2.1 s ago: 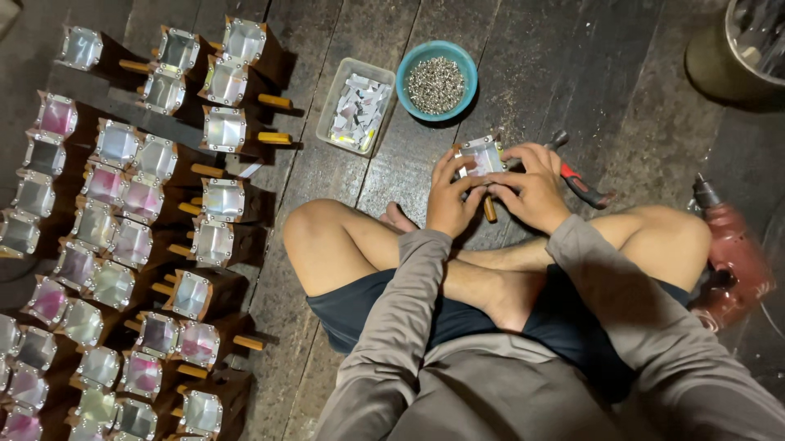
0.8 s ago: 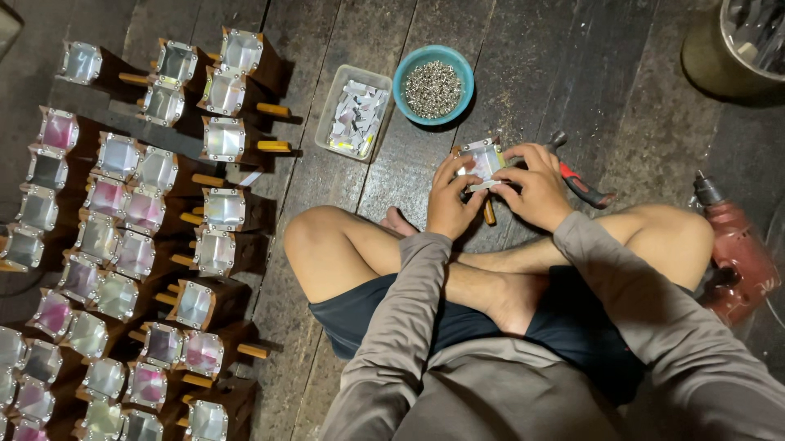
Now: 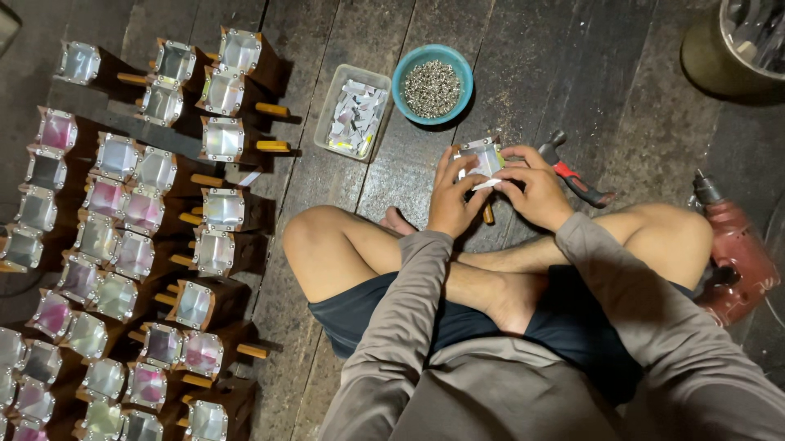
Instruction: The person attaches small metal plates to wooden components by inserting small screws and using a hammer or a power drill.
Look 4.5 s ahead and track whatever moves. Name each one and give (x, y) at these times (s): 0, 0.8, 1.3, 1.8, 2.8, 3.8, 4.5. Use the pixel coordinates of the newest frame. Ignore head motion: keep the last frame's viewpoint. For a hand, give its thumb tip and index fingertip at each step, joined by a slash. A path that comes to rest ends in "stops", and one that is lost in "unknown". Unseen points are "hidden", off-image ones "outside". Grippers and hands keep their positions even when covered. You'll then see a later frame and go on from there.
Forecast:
red power drill: (736, 252) (737, 256) (741, 243) (737, 190) (564, 189) (537, 178) (501, 177)
right hand: (496, 184)/(492, 175) (745, 301)/(744, 316) (753, 267)/(749, 249) outside (616, 230)/(648, 163) (603, 224)/(605, 136) (574, 216)/(560, 140)

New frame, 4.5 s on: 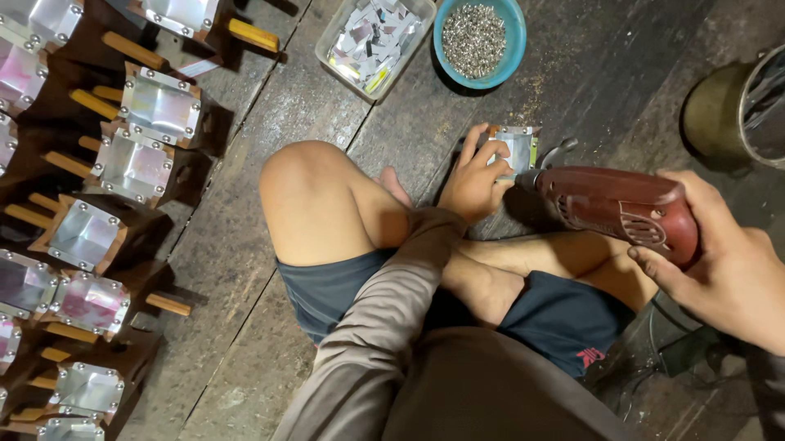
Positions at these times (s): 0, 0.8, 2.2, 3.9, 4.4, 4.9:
red power drill: (617, 208) (655, 247) (618, 241) (722, 264) (665, 340) (661, 350)
right hand: (643, 261)/(661, 178) (670, 274)/(725, 207) (637, 265)/(676, 200) (716, 287)/(721, 261) (656, 312)/(649, 313) (627, 341)/(637, 336)

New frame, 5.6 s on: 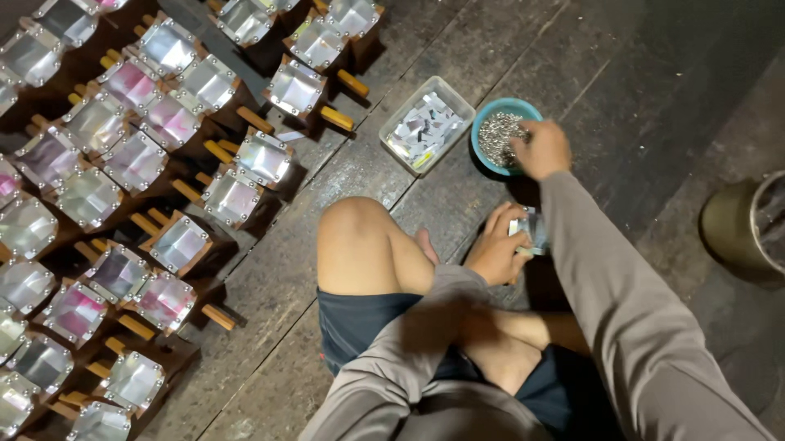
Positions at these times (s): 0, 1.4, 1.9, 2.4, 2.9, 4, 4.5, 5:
small silver screw: hidden (551, 147) (545, 258) (541, 255) (540, 255) (538, 255) (537, 253) hidden
right hand: (515, 143)/(521, 132) (549, 149)/(548, 145) (551, 261)/(552, 255) (543, 259)/(547, 255) (542, 256)/(546, 253) (543, 256)/(547, 252) (543, 255)/(545, 252) (581, 258)/(586, 267)

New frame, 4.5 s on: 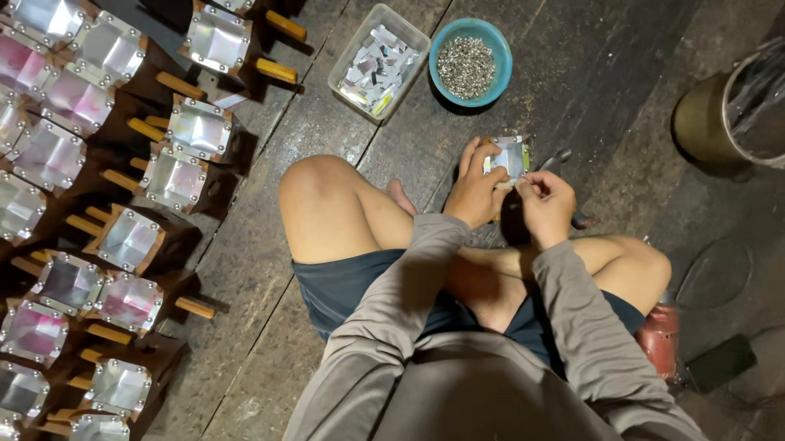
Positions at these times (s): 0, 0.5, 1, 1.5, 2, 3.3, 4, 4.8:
claw hammer with red and black handle: (561, 169) (561, 169) (561, 169) (561, 169) (560, 183) (542, 215) (537, 212) (576, 167)
right hand: (522, 183)/(524, 180) (561, 178)/(566, 187) (538, 202)/(545, 210) (528, 206)/(535, 203) (554, 171)/(550, 163) (536, 227)/(540, 224) (543, 225)/(544, 231) (550, 174)/(557, 160)

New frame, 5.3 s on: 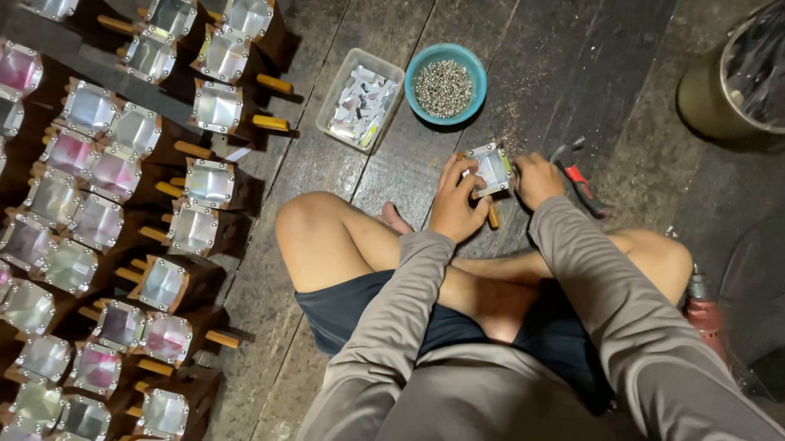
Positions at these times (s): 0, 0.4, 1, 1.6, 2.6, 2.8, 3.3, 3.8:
small silver screw: hidden hidden (539, 180) (491, 196) (488, 197) stops
right hand: (510, 181)/(516, 167) (515, 180)/(522, 164) (547, 175)/(544, 175) (497, 197)/(499, 191) (493, 191)/(496, 192) (492, 192)/(495, 193) (489, 192)/(492, 193) (486, 191)/(494, 190)

